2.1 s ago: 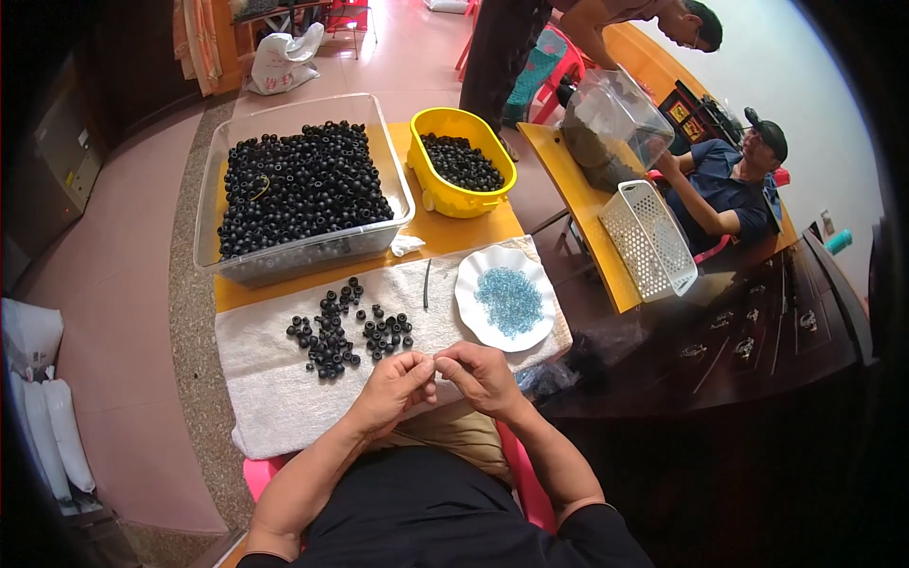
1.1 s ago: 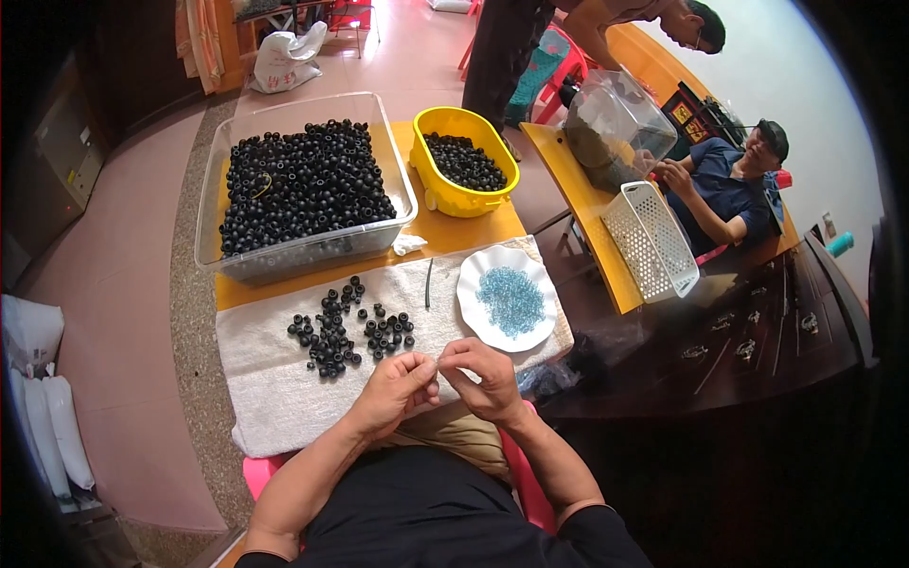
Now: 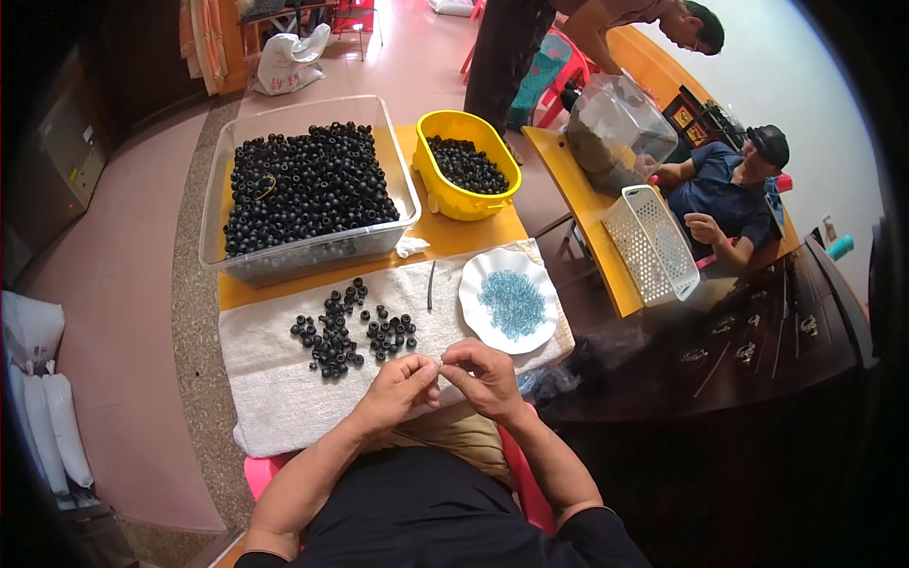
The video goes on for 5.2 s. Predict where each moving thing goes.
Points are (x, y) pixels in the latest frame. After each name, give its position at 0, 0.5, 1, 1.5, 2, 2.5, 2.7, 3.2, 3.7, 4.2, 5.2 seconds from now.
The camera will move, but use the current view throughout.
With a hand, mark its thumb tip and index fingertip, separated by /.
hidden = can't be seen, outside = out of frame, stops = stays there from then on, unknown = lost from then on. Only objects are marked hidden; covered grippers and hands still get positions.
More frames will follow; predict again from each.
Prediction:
tiny translucent blue bead: hidden hidden hidden hidden (456, 367) (440, 392) (435, 399) (437, 409) (428, 393) (411, 374) (422, 379)
left hand: (431, 365)/(441, 375) (433, 367)/(438, 378) (477, 325)/(468, 321) (486, 322)/(478, 316) (454, 374)/(457, 365) (438, 398)/(433, 389) (435, 405)/(427, 395) (435, 417)/(428, 406) (423, 400)/(413, 392) (410, 382)/(412, 374) (420, 386)/(421, 376)
right hand: (444, 370)/(444, 360) (472, 346)/(476, 344) (524, 313)/(526, 313) (521, 326)/(521, 322) (463, 371)/(462, 364) (449, 392)/(444, 393) (446, 398)/(442, 402) (445, 406)/(441, 406) (435, 402)/(427, 393) (426, 341)/(418, 334) (367, 321)/(361, 304)

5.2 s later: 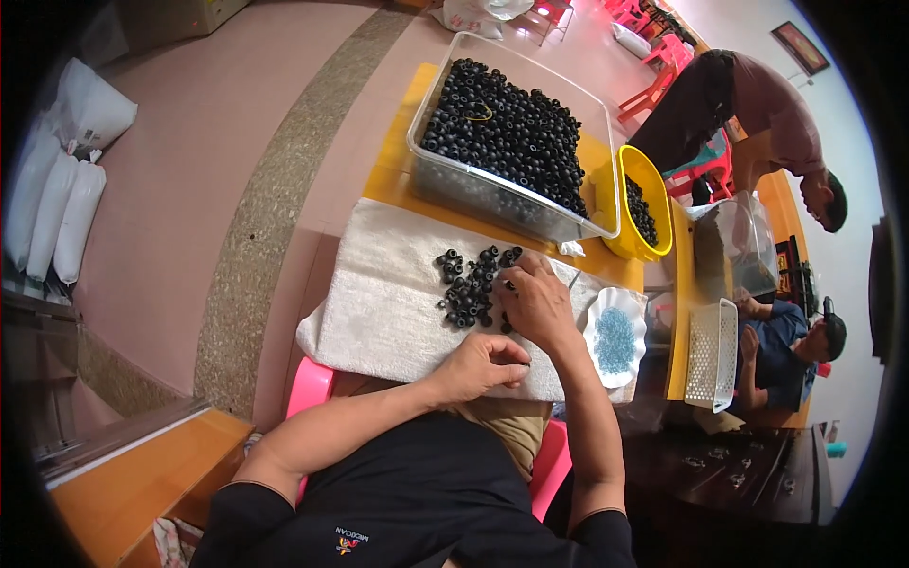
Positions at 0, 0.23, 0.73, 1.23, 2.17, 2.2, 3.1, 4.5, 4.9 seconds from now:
right hand: (504, 289)/(505, 270) (502, 284)/(503, 264) (503, 283)/(507, 272) (489, 278)/(485, 265) (478, 269)/(476, 262) (479, 269)/(477, 263) (500, 278)/(498, 269) (488, 268)/(481, 260) (508, 261)/(501, 252)

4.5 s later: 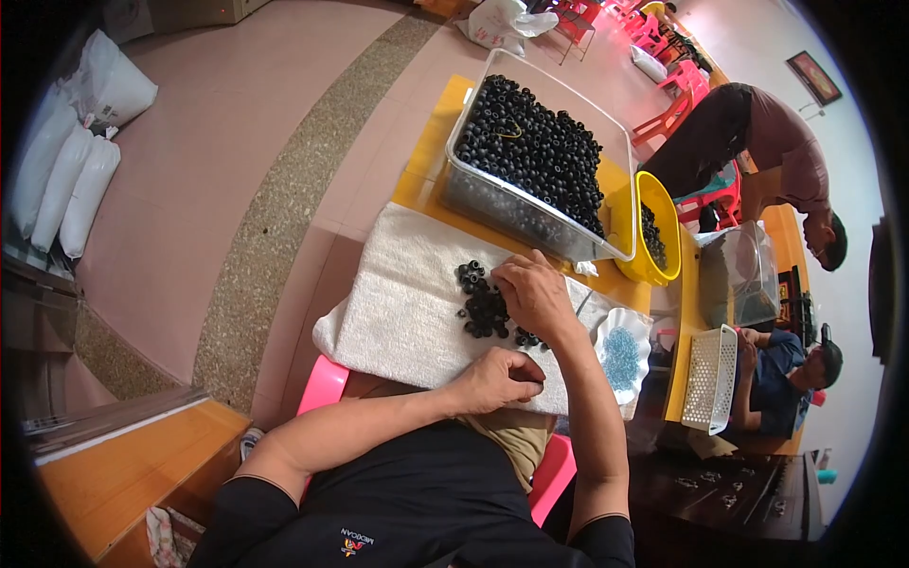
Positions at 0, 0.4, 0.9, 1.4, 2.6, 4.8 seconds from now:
left hand: (539, 389)/(541, 384) (539, 387)/(540, 381) (537, 388)/(538, 380) (535, 386)/(537, 378) (534, 385)/(536, 377) (528, 383)/(521, 371)
right hand: (507, 281)/(501, 273) (527, 275)/(521, 267) (563, 299)/(564, 291) (543, 312)/(541, 300) (541, 308)/(538, 290) (531, 383)/(528, 376)

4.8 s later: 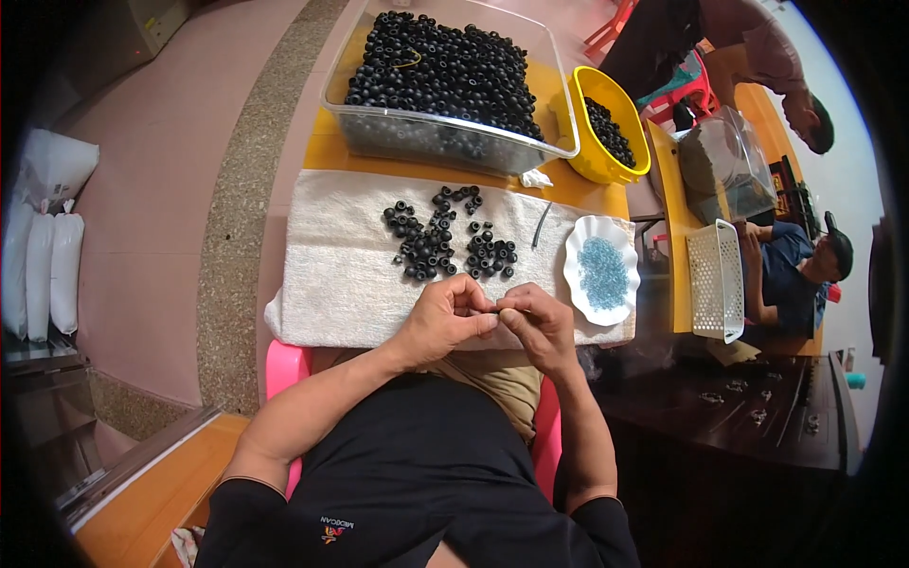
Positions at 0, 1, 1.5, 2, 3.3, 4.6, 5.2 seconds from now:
round black bead: (497, 310) (493, 305) (496, 306) (510, 307) (536, 298) (475, 227) hidden
left hand: (493, 321)/(482, 309) (492, 313)/(477, 306) (494, 312)/(480, 308) (494, 307)/(495, 309) (489, 309)/(490, 312) (502, 323)/(498, 325) (499, 316)/(496, 318)
right hand: (499, 319)/(495, 312) (487, 320)/(497, 299) (490, 318)/(517, 288) (500, 315)/(538, 288) (529, 301)/(544, 288) (480, 232)/(482, 222) (477, 240)/(481, 229)

